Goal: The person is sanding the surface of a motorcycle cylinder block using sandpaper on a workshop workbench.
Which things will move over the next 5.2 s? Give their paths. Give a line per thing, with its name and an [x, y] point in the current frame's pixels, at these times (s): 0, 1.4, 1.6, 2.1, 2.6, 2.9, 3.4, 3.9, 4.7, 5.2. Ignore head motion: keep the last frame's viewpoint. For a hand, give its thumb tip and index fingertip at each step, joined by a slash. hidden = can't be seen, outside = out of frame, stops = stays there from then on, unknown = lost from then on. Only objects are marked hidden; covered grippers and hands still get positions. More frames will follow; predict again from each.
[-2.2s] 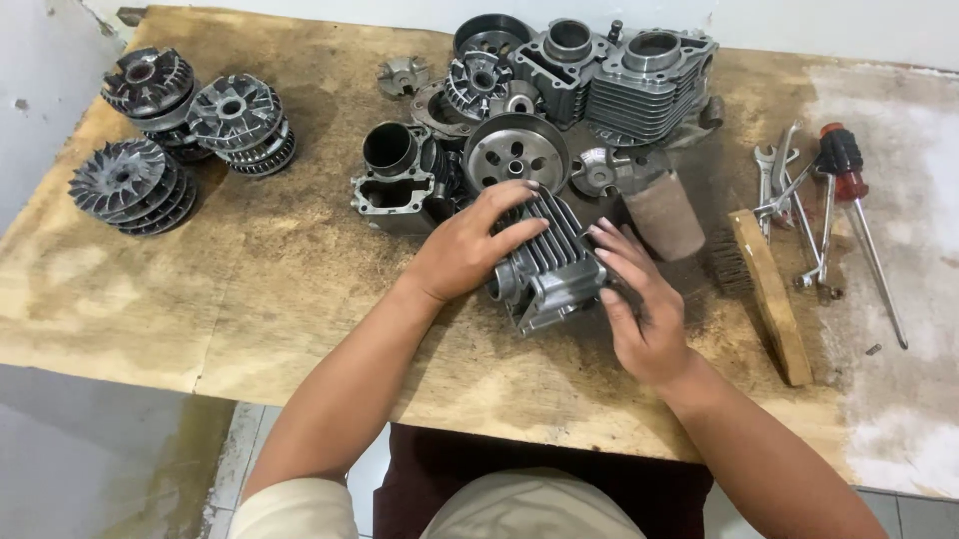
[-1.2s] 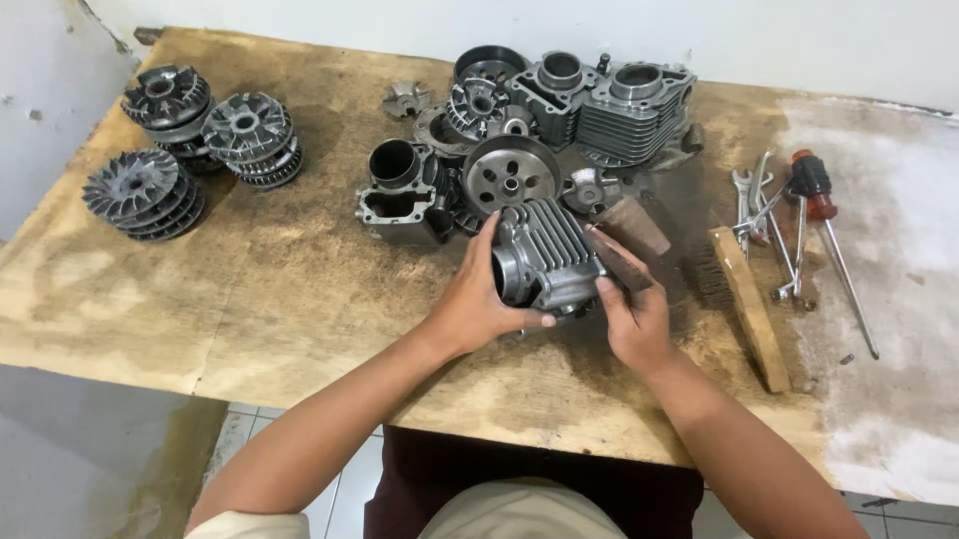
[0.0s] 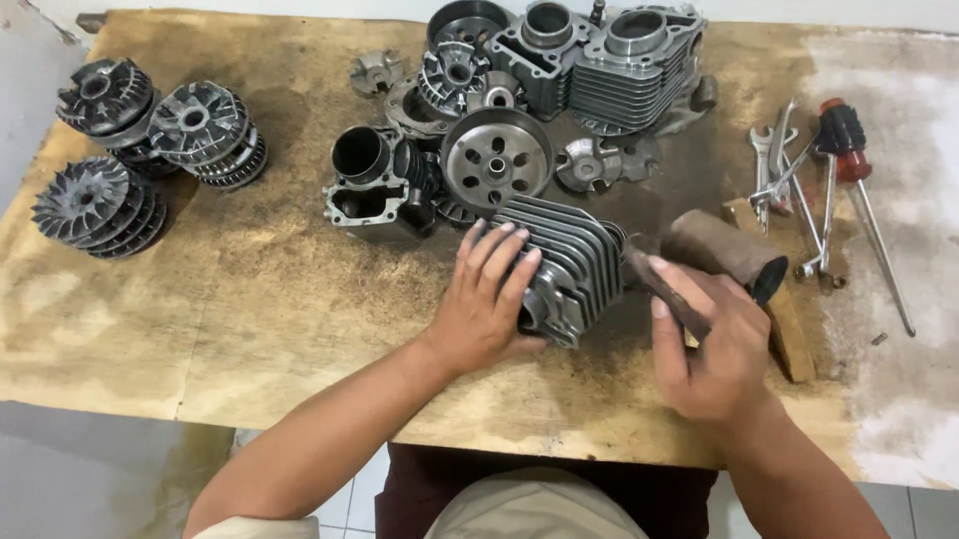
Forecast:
silver finned cylinder block: [557, 269] [544, 282] [545, 295] [537, 305] [538, 311] [541, 289] [543, 283] [538, 281] [542, 287] [544, 288]
curled brown sandpaper roll: [710, 264] [701, 283] [717, 328] [625, 240] [582, 236] [673, 200] [695, 205] [668, 226] [602, 174] [695, 184]
left hand: [543, 335]/[542, 254] [535, 365]/[528, 243] [514, 365]/[531, 245] [510, 360]/[534, 240] [514, 358]/[531, 240] [510, 356]/[526, 233] [507, 350]/[525, 240] [511, 355]/[517, 246] [512, 297]/[522, 251] [509, 301]/[519, 255]
right hand: [655, 297]/[653, 258] [646, 325]/[612, 324] [661, 365]/[617, 332] [615, 323]/[580, 322] [598, 334]/[569, 308] [618, 274]/[600, 266] [641, 279]/[611, 273] [605, 300]/[597, 298] [580, 259]/[582, 265] [645, 275]/[618, 257]

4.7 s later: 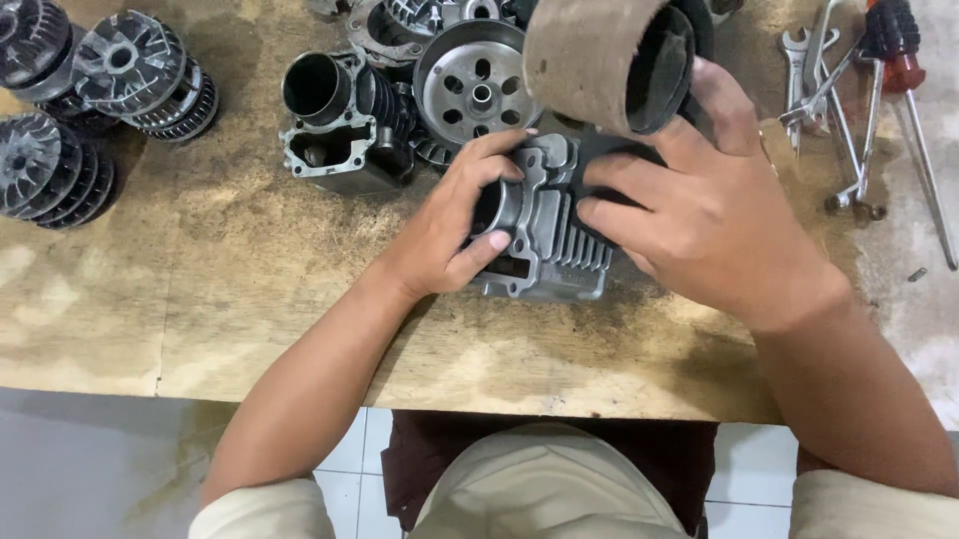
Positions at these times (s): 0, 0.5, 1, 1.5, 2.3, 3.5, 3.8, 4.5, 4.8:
silver finned cylinder block: [542, 222] [545, 223] [535, 262] [526, 278] [543, 273] [550, 276] [552, 278] [552, 301] [555, 284]
curled brown sandpaper roll: [617, 72] [738, 79] [760, 135] [768, 182] [761, 163] [606, 152] [601, 142] [608, 174] [608, 143]
left hand: [508, 235]/[518, 179] [505, 241]/[515, 184] [502, 278]/[500, 233] [478, 311]/[512, 233] [503, 292]/[534, 209] [519, 284]/[544, 201] [518, 287]/[546, 210] [518, 310]/[555, 243] [511, 296]/[546, 226]
right hand: [589, 185]/[590, 193] [667, 202]/[634, 181] [620, 219]/[613, 233] [631, 235]/[617, 246] [632, 257]/[627, 262] [623, 207]/[597, 208] [622, 205]/[598, 212] [639, 260]/[622, 269] [635, 165]/[618, 187]

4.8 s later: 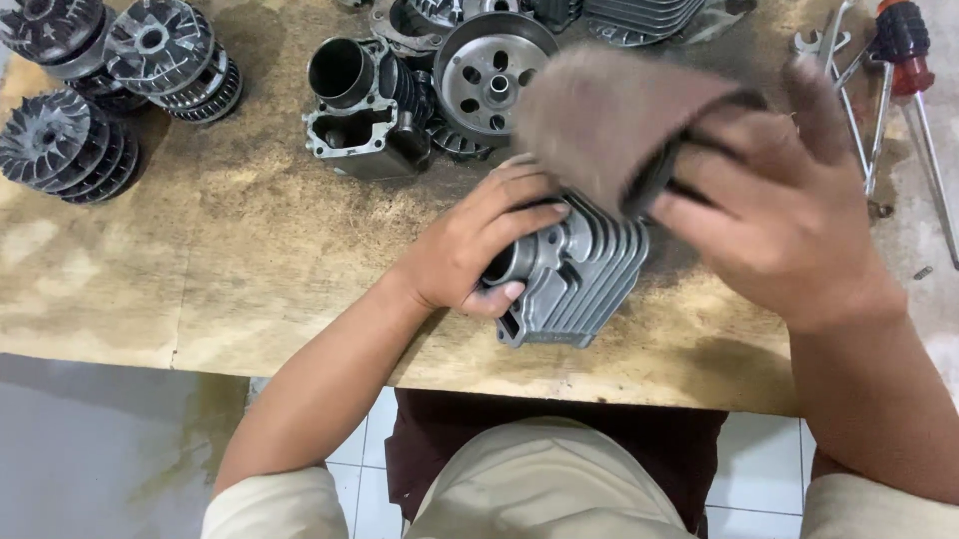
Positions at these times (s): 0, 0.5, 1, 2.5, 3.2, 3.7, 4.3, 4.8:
curled brown sandpaper roll: [626, 129] [654, 136] [594, 176] [583, 193] [587, 187] [597, 171] [580, 174] [578, 186]
left hand: [526, 281]/[561, 212] [526, 264]/[554, 190] [525, 258]/[548, 178] [540, 263]/[532, 151] [537, 262]/[521, 151] [542, 263]/[530, 147] [548, 262]/[535, 158] [545, 261]/[528, 137]
right hand: [653, 152]/[635, 174] [684, 198]/[672, 209] [638, 243]/[627, 212] [638, 234]/[646, 211] [648, 261]/[644, 227] [648, 241]/[644, 211] [639, 252]/[627, 233] [650, 277]/[644, 239]

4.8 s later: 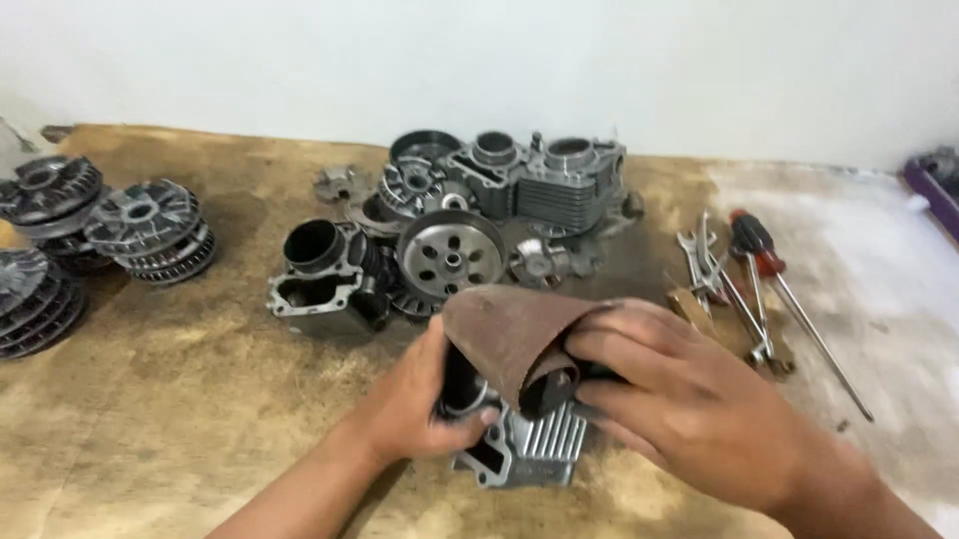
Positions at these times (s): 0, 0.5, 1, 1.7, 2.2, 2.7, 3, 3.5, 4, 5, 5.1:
silver finned cylinder block: [521, 434] [525, 415] [524, 424] [518, 401] [511, 395] [497, 404] [502, 390] [507, 400] [505, 399] [504, 409] [503, 409]
curled brown sandpaper roll: [518, 344] [544, 329] [529, 345] [630, 263] [572, 274] [555, 329] [690, 277] [665, 333] [622, 361] [650, 365] [645, 365]
left hand: [496, 415]/[477, 307] [501, 414]/[485, 299] [504, 407]/[485, 303] [483, 405]/[493, 305] [478, 400]/[499, 311] [463, 386]/[485, 306] [463, 395]/[491, 309] [462, 406]/[493, 314] [468, 404]/[496, 316] [483, 459]/[495, 332] [486, 458]/[490, 333]
right hand: [587, 424]/[577, 389] [590, 384]/[577, 358] [587, 407]/[580, 390] [635, 325]/[650, 333] [570, 371]/[569, 355] [566, 371]/[568, 382] [636, 349]/[631, 321] [570, 400]/[558, 347] [570, 413]/[544, 371] [610, 394]/[577, 368] [601, 393]/[574, 368]

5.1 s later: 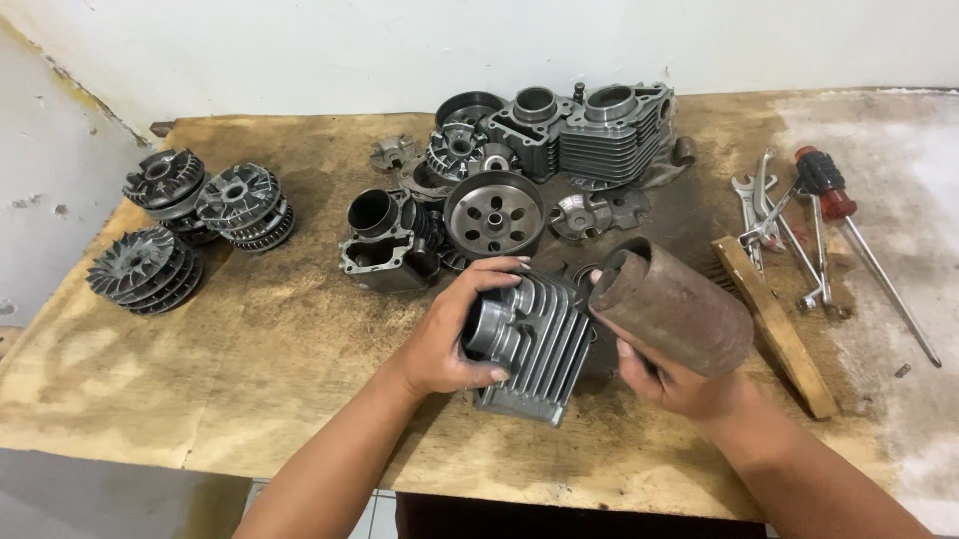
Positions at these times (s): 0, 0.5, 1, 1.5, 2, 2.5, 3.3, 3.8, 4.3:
silver finned cylinder block: [529, 347] [525, 341] [516, 335] [507, 329] [502, 326] [509, 324] [518, 313] [510, 319] [512, 320]
curled brown sandpaper roll: [668, 307] [652, 315] [710, 248] [652, 276] [623, 315] [668, 261] [606, 301] [593, 324] [624, 283]
left hand: [512, 387]/[517, 281] [505, 350]/[514, 277] [490, 326]/[507, 268] [477, 312]/[499, 261] [476, 310]/[496, 258] [485, 315]/[498, 261] [487, 299]/[502, 249] [490, 304]/[497, 253] [492, 307]/[495, 258]
right hand: [626, 335]/[598, 311] [622, 355]/[603, 332] [623, 309]/[604, 265] [585, 337]/[561, 293] [566, 361]/[537, 322] [592, 317]/[569, 276] [582, 353]/[560, 325] [558, 374]/[531, 330] [550, 361]/[530, 314]

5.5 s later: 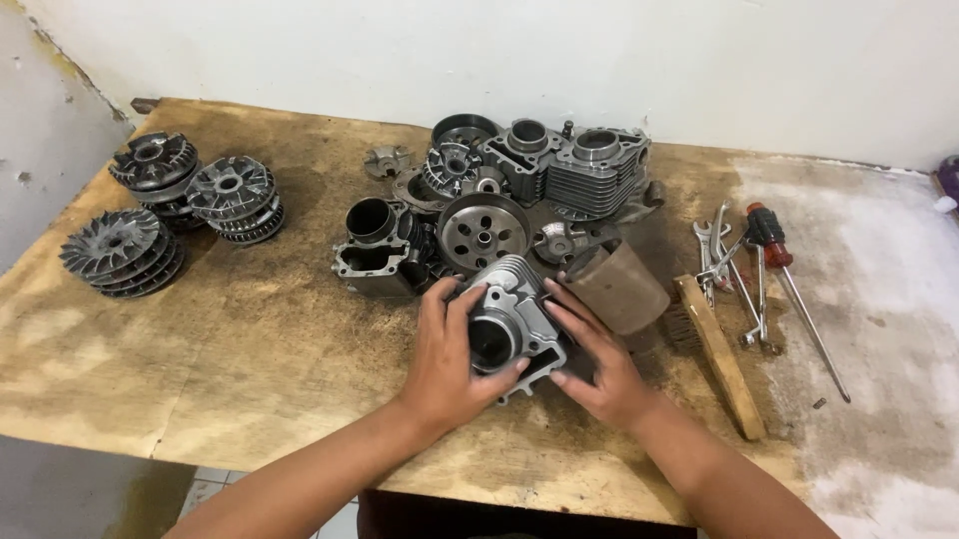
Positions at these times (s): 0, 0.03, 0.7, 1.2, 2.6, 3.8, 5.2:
silver finned cylinder block: [512, 326] [513, 327] [532, 363] [504, 289] [487, 297] [489, 295] [503, 317]
curled brown sandpaper roll: [614, 290] [615, 291] [634, 286] [654, 294] [558, 349] [555, 350] [625, 335]
left hand: [522, 366]/[482, 291] [519, 367]/[483, 296] [539, 398]/[518, 302] [512, 296]/[460, 246] [502, 311]/[455, 269] [498, 312]/[452, 271] [519, 351]/[470, 297]
right hand: [544, 374]/[545, 304] [548, 373]/[544, 305] [578, 359]/[562, 305] [577, 328]/[574, 288] [510, 384]/[498, 332] [497, 402]/[495, 322] [578, 353]/[561, 317]

